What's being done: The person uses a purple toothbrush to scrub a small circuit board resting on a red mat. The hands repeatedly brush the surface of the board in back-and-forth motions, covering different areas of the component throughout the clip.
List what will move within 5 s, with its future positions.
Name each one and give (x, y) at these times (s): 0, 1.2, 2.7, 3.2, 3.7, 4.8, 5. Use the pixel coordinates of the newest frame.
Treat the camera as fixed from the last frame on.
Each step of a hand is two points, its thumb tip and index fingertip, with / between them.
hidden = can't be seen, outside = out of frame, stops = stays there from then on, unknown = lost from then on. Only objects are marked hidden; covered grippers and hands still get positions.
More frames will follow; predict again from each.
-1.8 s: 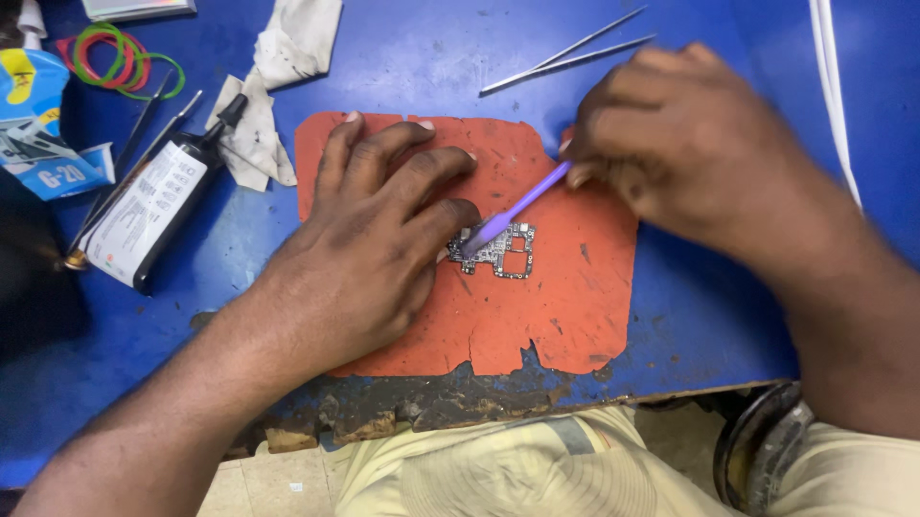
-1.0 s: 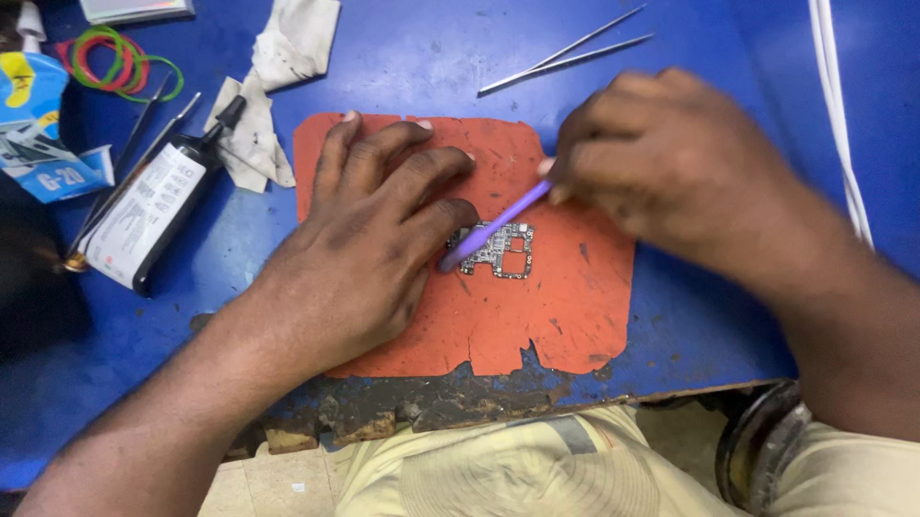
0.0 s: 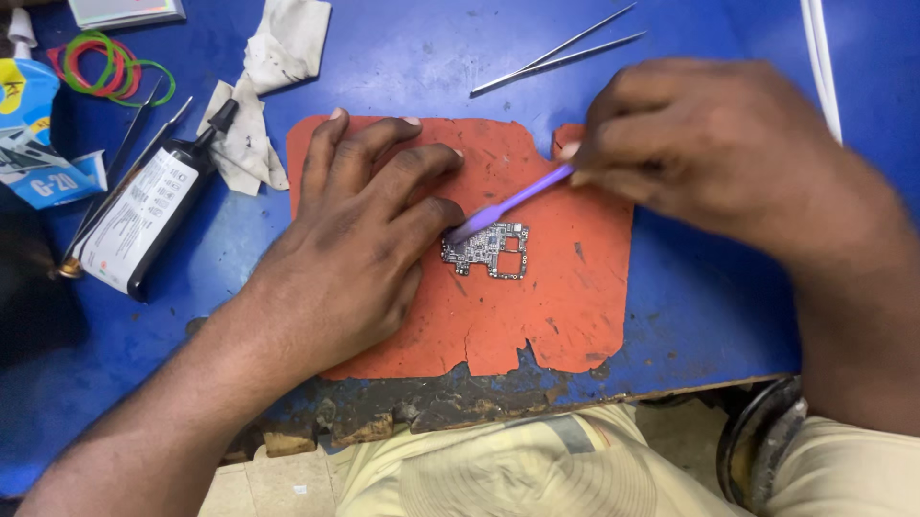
purple toothbrush: (520, 197) (500, 213) (543, 199) (516, 214) (548, 196) (524, 220) (534, 219)
right hand: (586, 181)/(588, 166) (575, 208)/(566, 187) (618, 189)/(611, 160) (597, 203)/(590, 181) (620, 183)/(611, 157) (591, 200)/(592, 172) (599, 196)/(596, 168)

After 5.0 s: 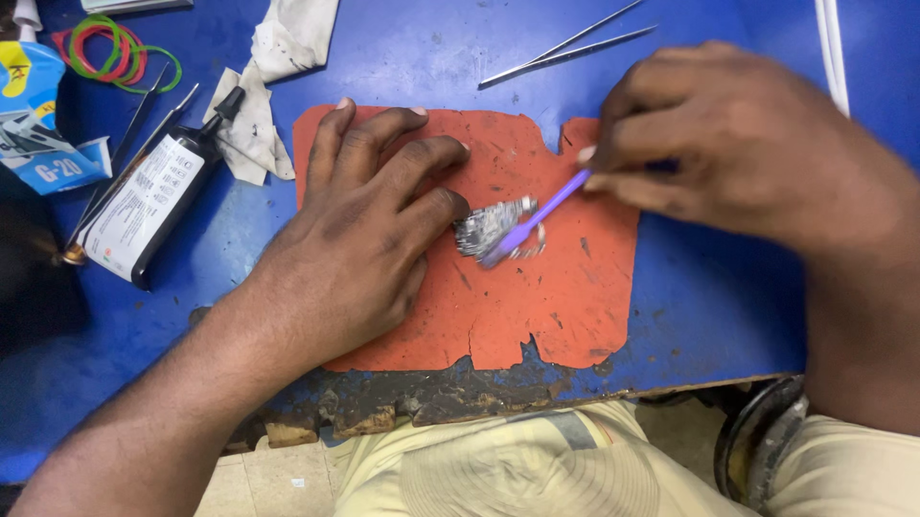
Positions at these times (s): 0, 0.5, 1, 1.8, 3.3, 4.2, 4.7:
purple toothbrush: (542, 213) (557, 177) (556, 188) (490, 182) (524, 199) (554, 182) (526, 203)
small circuit board: (499, 231) (507, 189) (531, 161) (522, 182) (517, 215) (506, 226) (507, 228)
left hand: (422, 241)/(449, 214) (414, 244)/(450, 209) (422, 259)/(475, 200) (394, 176)/(397, 169) (484, 260)/(464, 215) (470, 262)/(466, 206) (468, 262)/(459, 214)
right hand: (608, 191)/(605, 162) (617, 162)/(624, 125) (625, 166)/(636, 133) (540, 182)/(550, 153) (580, 188)/(582, 158) (618, 165)/(630, 136) (589, 199)/(602, 169)

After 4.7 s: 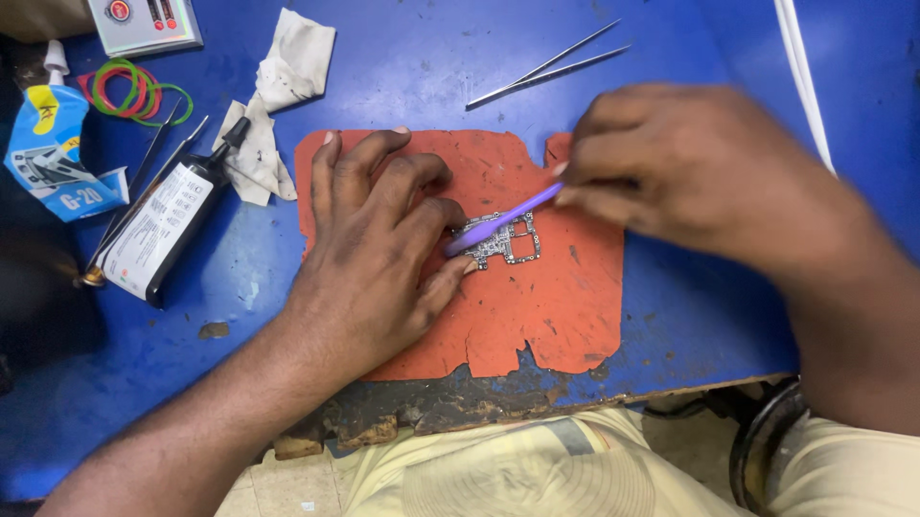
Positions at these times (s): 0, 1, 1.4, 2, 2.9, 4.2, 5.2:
purple toothbrush: (513, 214) (542, 202) (537, 209) (522, 214) (515, 218) (548, 202) (513, 213)
right hand: (573, 208)/(583, 180) (609, 195)/(612, 166) (606, 202)/(610, 175) (587, 215)/(599, 185) (575, 220)/(587, 190) (617, 204)/(622, 172) (580, 218)/(592, 188)

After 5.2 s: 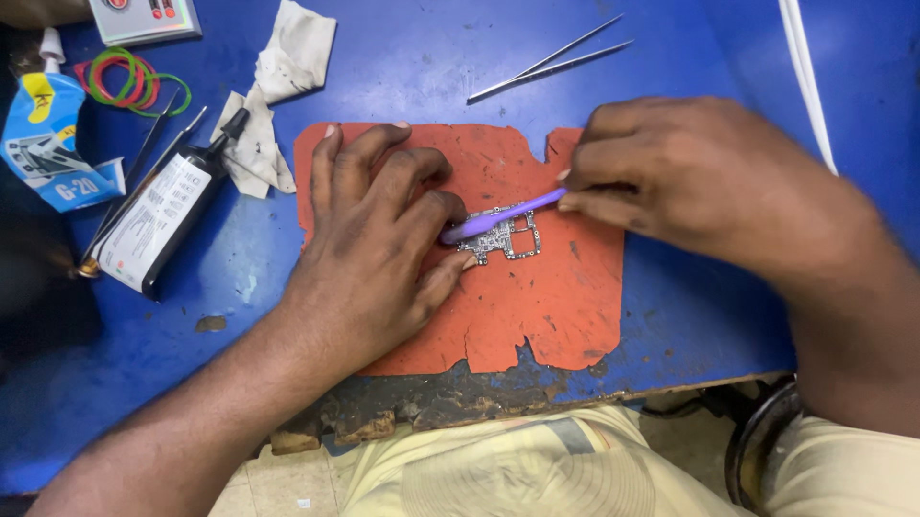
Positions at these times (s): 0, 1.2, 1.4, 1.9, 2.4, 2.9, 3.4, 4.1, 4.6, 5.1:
purple toothbrush: (513, 210) (550, 199) (510, 210) (536, 208) (532, 203) (508, 213) (542, 204) (517, 209) (554, 196) (522, 201)
right hand: (581, 215)/(593, 186) (616, 196)/(631, 168) (575, 212)/(586, 184) (608, 209)/(615, 184) (598, 202)/(611, 176) (573, 220)/(586, 190) (610, 200)/(622, 175) (585, 209)/(590, 183) (621, 194)/(631, 167) (587, 201)/(588, 170)

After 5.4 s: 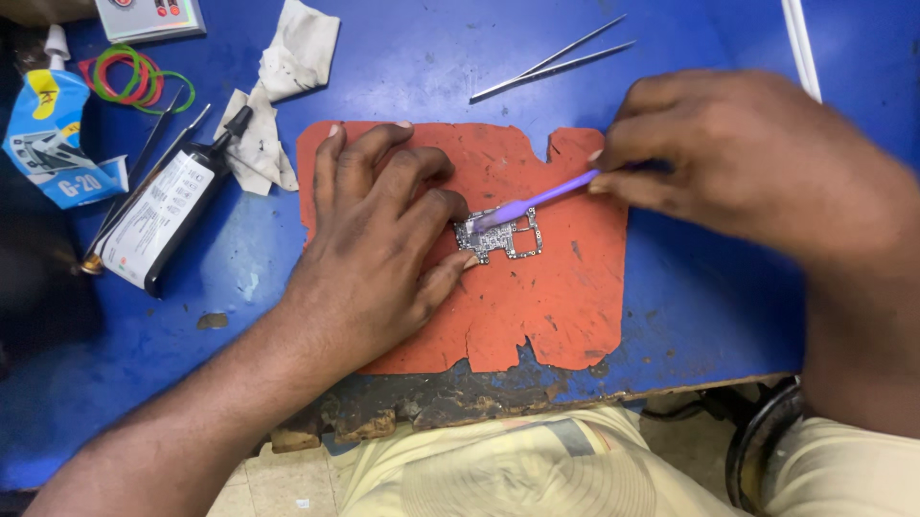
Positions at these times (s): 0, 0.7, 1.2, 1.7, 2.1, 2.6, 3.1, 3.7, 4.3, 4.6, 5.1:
purple toothbrush: (543, 198) (543, 201) (538, 209) (558, 201) (531, 221) (547, 217) (528, 207) (555, 200) (554, 194) (539, 194) (539, 197)
left hand: (463, 268)/(456, 213) (463, 266)/(455, 211) (463, 267)/(455, 211) (463, 265)/(455, 213) (447, 249)/(455, 212) (415, 248)/(450, 208) (415, 239)/(443, 209) (408, 228)/(432, 202) (408, 228)/(432, 202) (407, 228)/(431, 201) (454, 258)/(454, 200)
right hand: (611, 196)/(621, 169) (610, 198)/(619, 169) (611, 206)/(624, 182) (621, 194)/(626, 163) (601, 218)/(615, 191) (622, 215)/(624, 188) (595, 210)/(605, 181) (612, 197)/(618, 169) (619, 197)/(630, 173) (612, 204)/(626, 180) (610, 203)/(623, 182)

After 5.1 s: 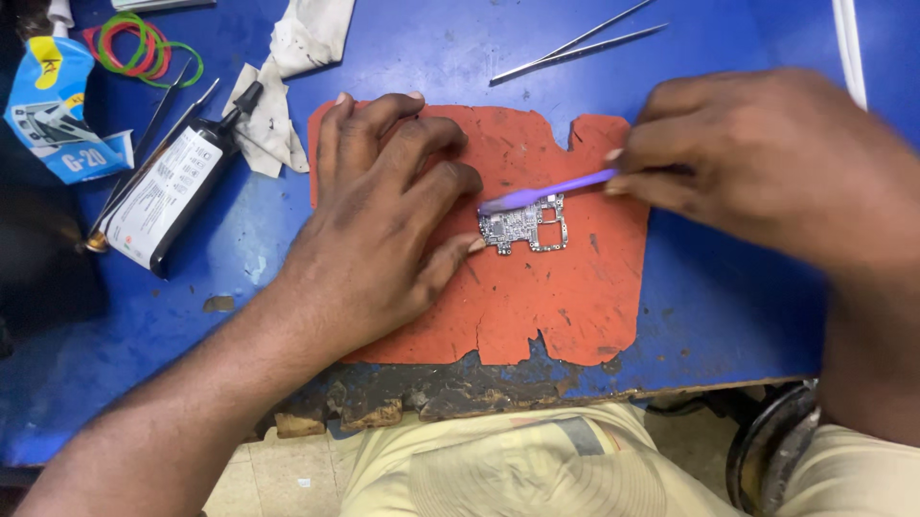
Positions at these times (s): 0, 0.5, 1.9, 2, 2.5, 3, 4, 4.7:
purple toothbrush: (556, 188) (555, 190) (562, 194) (529, 215) (561, 205) (523, 226) (522, 216) (511, 218)
small circuit board: (522, 224) (522, 224) (503, 228) stops
left hand: (467, 249)/(470, 188) (480, 260)/(470, 189) (466, 270)/(460, 209) stops
right hand: (631, 197)/(646, 175) (626, 197)/(640, 172) (635, 168)/(628, 160) (618, 197)/(605, 187) (637, 189)/(622, 177) (610, 234)/(593, 208) (604, 217)/(595, 189) (597, 234)/(577, 205)

